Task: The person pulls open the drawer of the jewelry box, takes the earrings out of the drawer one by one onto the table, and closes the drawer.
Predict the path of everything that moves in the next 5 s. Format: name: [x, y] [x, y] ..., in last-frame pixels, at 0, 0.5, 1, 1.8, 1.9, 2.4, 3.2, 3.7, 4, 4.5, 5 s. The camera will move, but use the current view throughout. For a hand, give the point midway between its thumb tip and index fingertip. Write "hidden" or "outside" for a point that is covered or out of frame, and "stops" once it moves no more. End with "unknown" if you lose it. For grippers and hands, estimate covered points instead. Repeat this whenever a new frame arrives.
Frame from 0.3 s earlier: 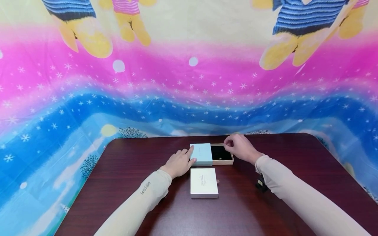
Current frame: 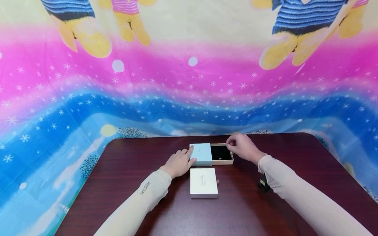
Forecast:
small earring: [227, 144] [230, 143] [234, 142] [240, 142] [240, 142] [243, 143] [246, 144] [247, 146] [249, 148] stops
right hand: [229, 146] [233, 144] [238, 144] [243, 144] [243, 144] [246, 146] [249, 146] [251, 148] [253, 149] stops

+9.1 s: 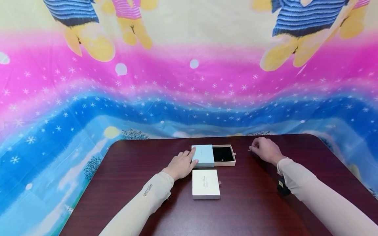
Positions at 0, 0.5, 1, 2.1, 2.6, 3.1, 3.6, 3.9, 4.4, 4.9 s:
right hand: [254, 149] [250, 148] [244, 149] [233, 157] [228, 159] stops

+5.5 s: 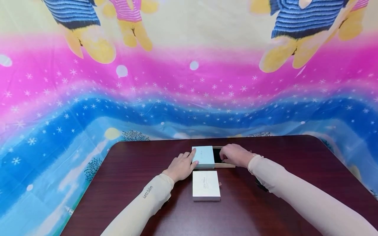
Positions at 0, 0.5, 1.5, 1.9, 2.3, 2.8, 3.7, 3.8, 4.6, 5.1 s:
small earring: hidden hidden hidden hidden hidden [224, 156] [230, 151] [232, 150] [238, 148] [243, 148]
right hand: [225, 162] [227, 163] [228, 160] [228, 160] [229, 159] [229, 158] [234, 152] [235, 152] [242, 149] [247, 149]

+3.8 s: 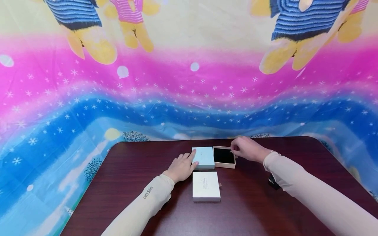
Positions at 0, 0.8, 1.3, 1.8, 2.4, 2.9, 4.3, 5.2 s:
small earring: [232, 151] [238, 149] [243, 149] [247, 150] [250, 152] [251, 154] stops
right hand: [235, 153] [242, 150] [247, 150] [251, 152] [254, 153] [256, 156] stops

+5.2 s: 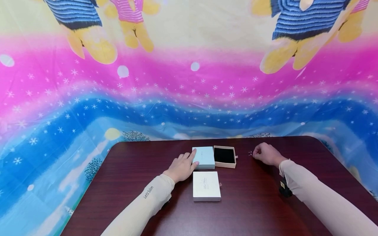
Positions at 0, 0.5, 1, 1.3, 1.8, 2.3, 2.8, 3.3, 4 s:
right hand: [256, 157] [255, 157] [255, 157] [256, 157] [257, 157] [257, 157] [257, 153] [255, 151] [250, 150]

